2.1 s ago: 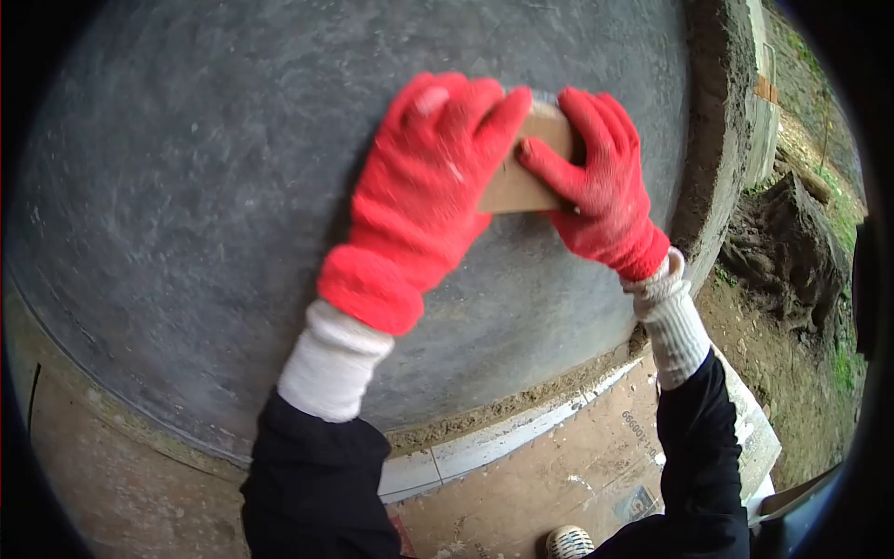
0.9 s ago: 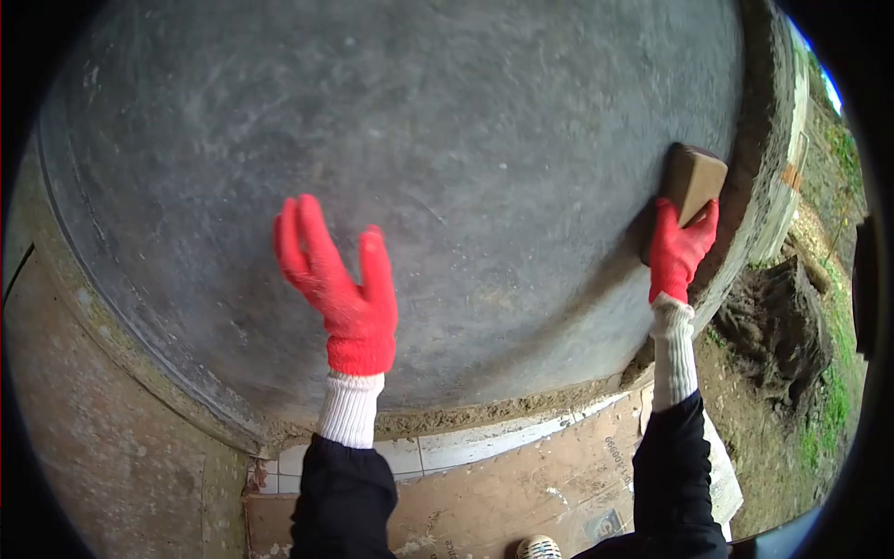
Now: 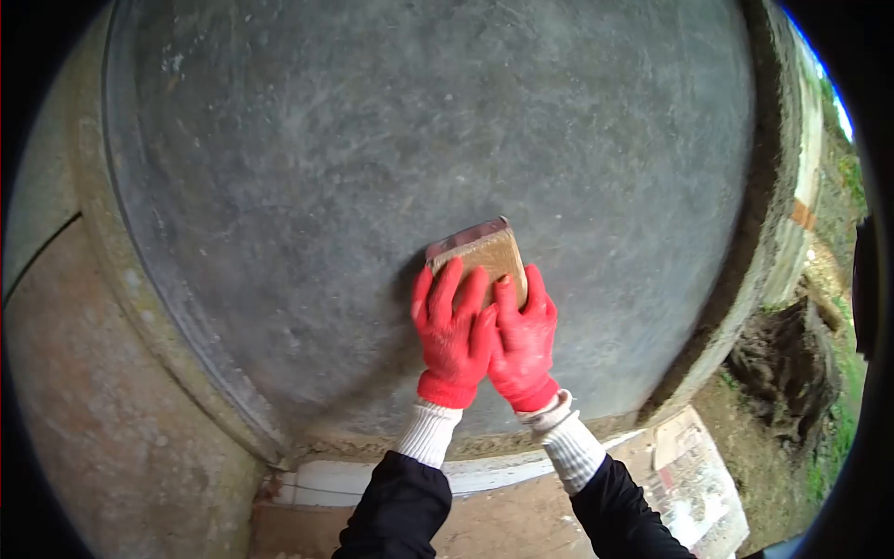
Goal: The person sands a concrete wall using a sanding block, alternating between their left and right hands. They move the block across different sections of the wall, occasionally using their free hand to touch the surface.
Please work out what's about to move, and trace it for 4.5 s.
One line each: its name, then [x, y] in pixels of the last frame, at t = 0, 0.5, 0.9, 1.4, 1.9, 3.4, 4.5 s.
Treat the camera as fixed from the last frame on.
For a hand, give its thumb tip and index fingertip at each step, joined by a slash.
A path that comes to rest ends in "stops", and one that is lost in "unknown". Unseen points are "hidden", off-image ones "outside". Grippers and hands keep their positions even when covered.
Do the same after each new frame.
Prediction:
wooden sanding block: [479, 277] [455, 296] [319, 268] [352, 274] [308, 306] [258, 281] [313, 269]
left hand: [497, 306]/[464, 264] [501, 293]/[445, 264] [338, 230]/[264, 230] [374, 237]/[315, 227] [333, 281]/[277, 270] [300, 267]/[243, 252] [363, 264]/[297, 248]
right hand: [486, 311]/[504, 274] [521, 313]/[526, 281] [599, 289]/[618, 268] [593, 291]/[614, 270] [599, 286]/[618, 269] [496, 292]/[512, 261] [382, 330]/[382, 280]

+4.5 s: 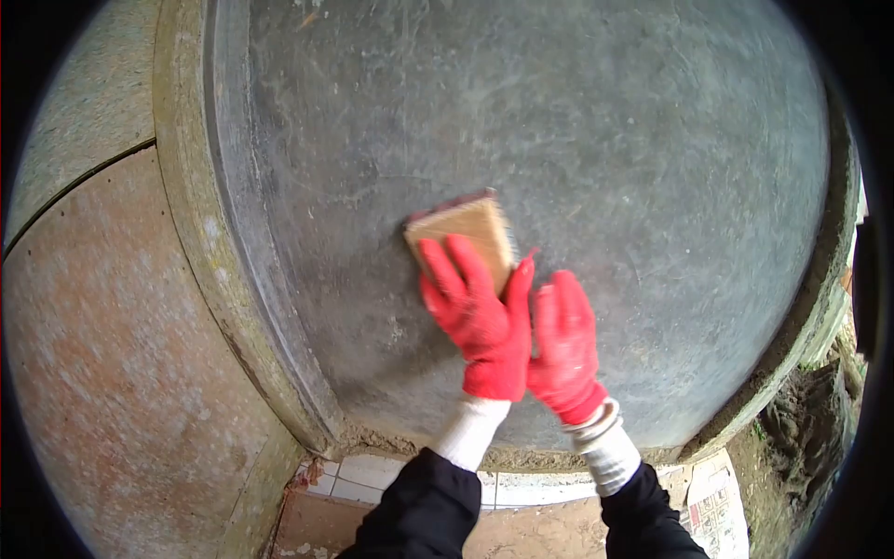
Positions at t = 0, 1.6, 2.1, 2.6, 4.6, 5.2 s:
wooden sanding block: [467, 257] [521, 240] [522, 286] [627, 178] [444, 370] [416, 404]
left hand: [521, 262]/[456, 231] [289, 328]/[265, 257] [264, 341]/[261, 252] [208, 375]/[201, 290] [259, 226]/[275, 231] [281, 198]/[291, 198]
right hand: [519, 333]/[543, 282] [526, 282]/[501, 230] [546, 292]/[568, 259] [604, 215]/[631, 172] [425, 382]/[394, 377] [458, 391]/[428, 377]

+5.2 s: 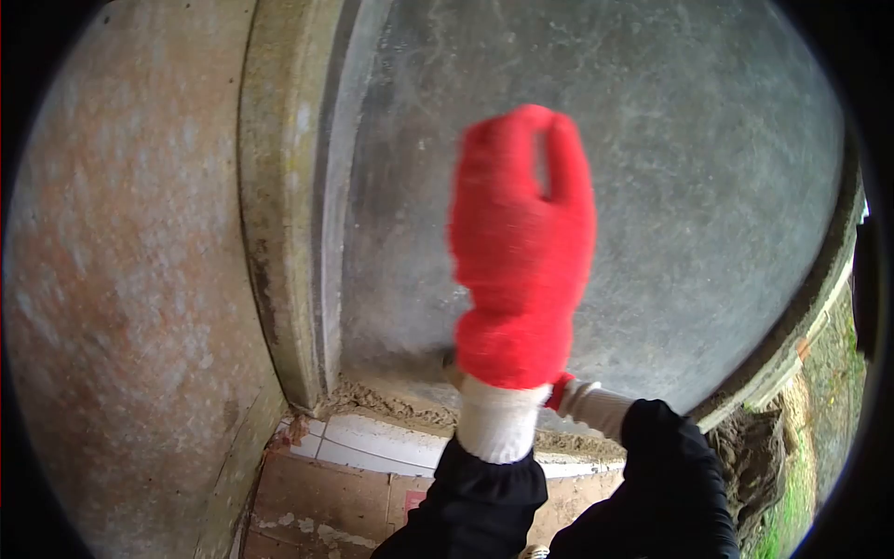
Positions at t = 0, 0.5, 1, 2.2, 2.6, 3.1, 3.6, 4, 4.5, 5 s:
wooden sanding block: [454, 368] [430, 353] [401, 326] [646, 292] [726, 351] [723, 365] [673, 364] [643, 373] [678, 393] [658, 426]
left hand: [550, 128]/[533, 130] [622, 175]/[610, 187] [614, 178]/[600, 191] [653, 247]/[652, 221] [687, 263]/[715, 239] [698, 282]/[725, 267] [694, 279]/[721, 268] [693, 280]/[712, 270] stops
right hand: [496, 359]/[476, 342] [493, 281]/[475, 257] [399, 328]/[394, 306] [659, 304]/[674, 291] [715, 333]/[738, 346] [708, 358]/[729, 360] [660, 373]/[685, 362] [635, 381]/[654, 371] [667, 389]/[684, 394] [657, 408]/[665, 427]

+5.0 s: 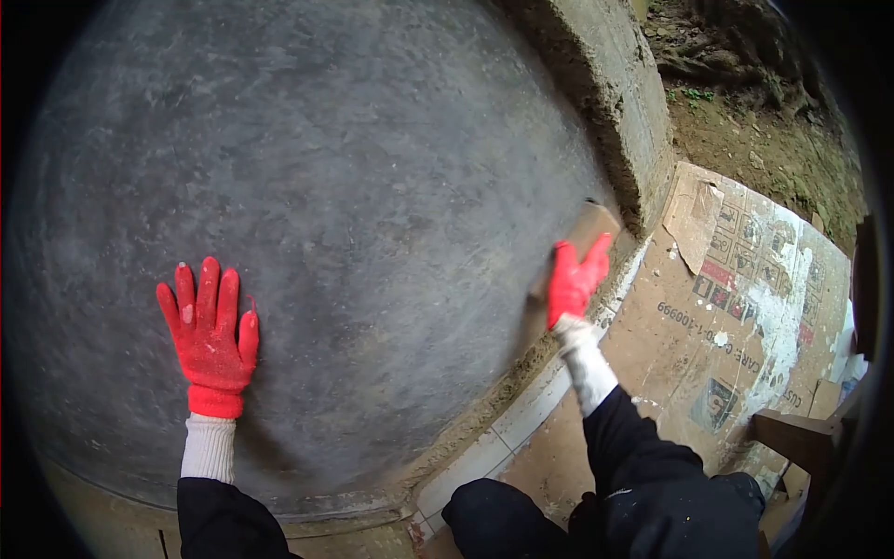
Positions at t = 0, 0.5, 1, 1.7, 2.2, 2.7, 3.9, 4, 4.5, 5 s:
wooden sanding block: [578, 252] [576, 266] [528, 226] [520, 174] [312, 346] [227, 437] [209, 474] [256, 483] [212, 484] [233, 489]
left hand: [243, 307]/[224, 265] [243, 307]/[223, 264] [245, 308]/[227, 265] [248, 308]/[230, 264] [332, 386]/[307, 360] [254, 420]/[217, 441] [219, 455]/[195, 480] [262, 463]/[236, 487] [220, 467]/[197, 487] [240, 474]/[217, 494]
right hand: [544, 247]/[594, 230] [553, 255]/[599, 242] [489, 245]/[540, 203] [480, 183]/[541, 143] [324, 372]/[294, 332] [265, 444]/[227, 436] [276, 323]/[245, 319] [277, 323]/[245, 318] [275, 316]/[244, 314] [279, 305]/[249, 297]

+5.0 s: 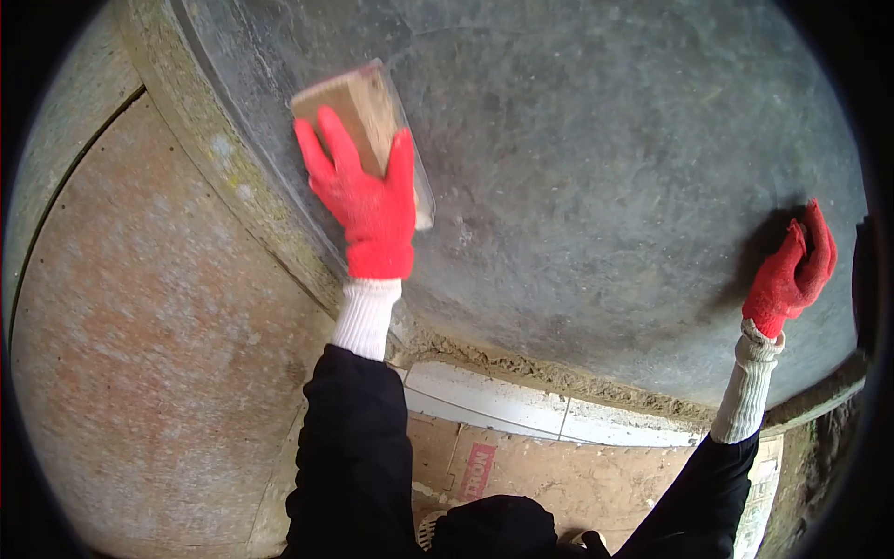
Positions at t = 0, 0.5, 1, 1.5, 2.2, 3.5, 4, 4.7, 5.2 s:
wooden sanding block: [363, 151] [422, 264] [485, 314] [520, 291] [637, 203] [775, 269] [795, 285] [762, 347] [814, 339]
left hand: [410, 151]/[325, 126] [460, 257]/[394, 241] [522, 315]/[467, 297] [562, 296]/[516, 266] [671, 242]/[654, 194] [754, 277]/[801, 281] [775, 308]/[813, 307] [757, 357]/[781, 357] [812, 360]/[825, 347]
right hand: [799, 226]/[811, 197] [802, 224]/[811, 193] [801, 220]/[812, 191] [790, 224]/[801, 195] [824, 267]/[844, 249] unknown

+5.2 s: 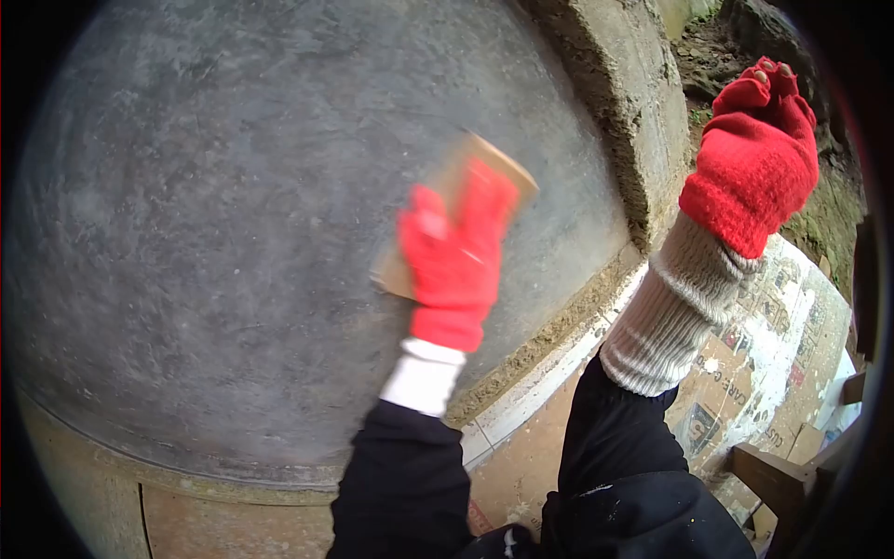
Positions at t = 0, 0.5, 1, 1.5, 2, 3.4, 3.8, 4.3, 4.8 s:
wooden sanding block: [451, 221] [475, 169] [490, 148] [501, 130] [502, 89] [541, 277] [498, 174] [492, 150] [511, 174]
left hand: [490, 219]/[483, 189] [505, 165]/[508, 134] [539, 165]/[542, 128] [536, 145]/[557, 100] [535, 108]/[562, 54] [563, 267]/[589, 252] [522, 173]/[533, 136] [524, 152]/[544, 106] [561, 180]/[553, 164]
right hand: [785, 91]/[793, 83] [787, 98]/[783, 77] [602, 50]/[618, 32] [601, 65]/[614, 39] [611, 62]/[608, 34] [682, 67]/[679, 58] [690, 90]/[689, 75] [696, 101]/[699, 88] [722, 100]/[725, 86]

